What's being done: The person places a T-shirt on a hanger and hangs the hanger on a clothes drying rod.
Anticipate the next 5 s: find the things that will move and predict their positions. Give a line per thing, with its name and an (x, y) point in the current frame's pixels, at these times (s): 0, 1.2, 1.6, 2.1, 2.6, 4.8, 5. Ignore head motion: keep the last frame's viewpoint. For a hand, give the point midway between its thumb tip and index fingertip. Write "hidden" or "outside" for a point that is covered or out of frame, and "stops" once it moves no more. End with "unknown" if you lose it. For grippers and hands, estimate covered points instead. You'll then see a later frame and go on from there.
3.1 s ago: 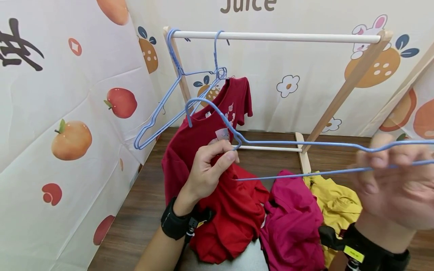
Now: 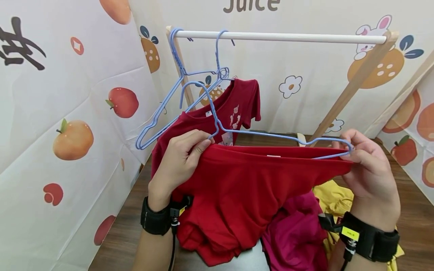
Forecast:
blue wire hanger: (222, 129) (238, 140) (240, 146) (235, 140) (247, 141) (358, 73) (335, 66)
bright red T-shirt: (239, 196) (242, 196) (241, 198) (234, 200) (240, 203) (295, 146) (284, 143)
left hand: (212, 143) (222, 148) (225, 152) (220, 148) (222, 154) (204, 141) (204, 142)
right hand: (346, 148) (335, 151) (318, 147) (301, 167) (309, 174) (413, 148) (386, 143)

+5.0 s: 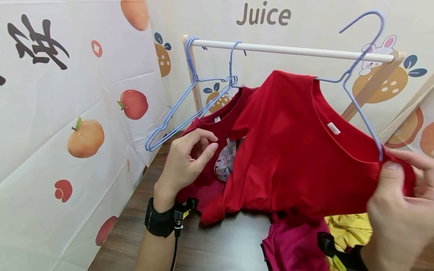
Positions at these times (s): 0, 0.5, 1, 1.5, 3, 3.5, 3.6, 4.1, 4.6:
blue wire hanger: (345, 80) (298, 75) (263, 88) stops
bright red T-shirt: (293, 151) (269, 148) (250, 155) (254, 160) stops
blue wire hanger: (195, 81) (195, 81) (195, 81) (195, 83) (180, 67) (107, 71) (78, 66) (218, 22) (409, 118)
left hand: (216, 145) (211, 142) (182, 128) (157, 126) (154, 148) (73, 207) (62, 214) (181, 208) (295, 223)
right hand: (394, 155) (330, 130) (291, 136) (277, 146) (290, 150) (296, 150) (296, 150) (281, 174) (287, 170)

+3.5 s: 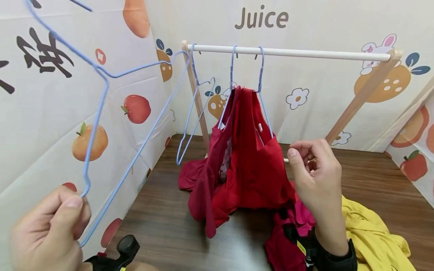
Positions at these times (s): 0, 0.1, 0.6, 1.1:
blue wire hanger: (107, 78) (80, 74) (209, 28) (403, 117)
left hand: (77, 207) (66, 214) (177, 207) (291, 223)
right hand: (293, 151) (293, 151) (276, 174) (282, 170)

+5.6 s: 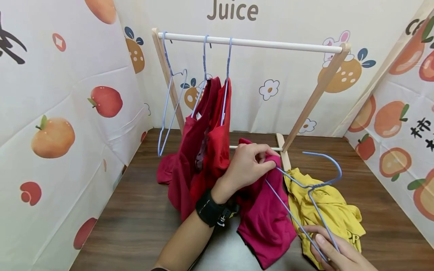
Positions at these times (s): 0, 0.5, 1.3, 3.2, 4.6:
magenta T-shirt: (266, 207) (265, 207) (264, 207) (300, 216) (290, 215)
blue wire hanger: (309, 189) (306, 179) (308, 164) (279, 146) (287, 156)
left hand: (276, 159) (280, 163) (286, 163) (261, 147) (267, 153)
right hand: (312, 237) (310, 230) (282, 214) (397, 250) (334, 221)

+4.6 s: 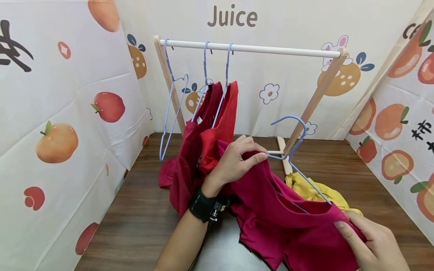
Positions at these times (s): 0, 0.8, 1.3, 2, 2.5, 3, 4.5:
magenta T-shirt: (292, 218) (298, 210) (301, 196) (277, 145) (254, 156) (262, 159) (262, 159)
blue wire hanger: (288, 158) (297, 147) (304, 121) (301, 59) (258, 86) (261, 89) (261, 89)
left hand: (268, 156) (254, 145) (258, 140) (259, 142) (250, 148) (248, 154) (76, 143)

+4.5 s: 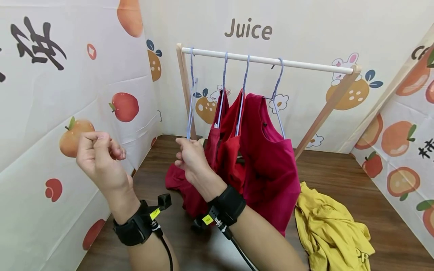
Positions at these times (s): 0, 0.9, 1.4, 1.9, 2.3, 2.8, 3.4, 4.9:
blue wire hanger: (193, 89) (248, 84) outside outside (433, 160) outside outside (373, 213)
yellow printed T-shirt: (332, 230) (332, 230) (332, 230) (332, 230) (332, 230) (341, 241) (338, 237) (304, 213)
left hand: (103, 139) (155, 132) (183, 137) (258, 169) (332, 215) (337, 207) (311, 222) (266, 151)
right hand: (178, 141) (237, 173) (335, 199) (383, 200) (376, 211) (385, 221) (387, 229) (399, 257)

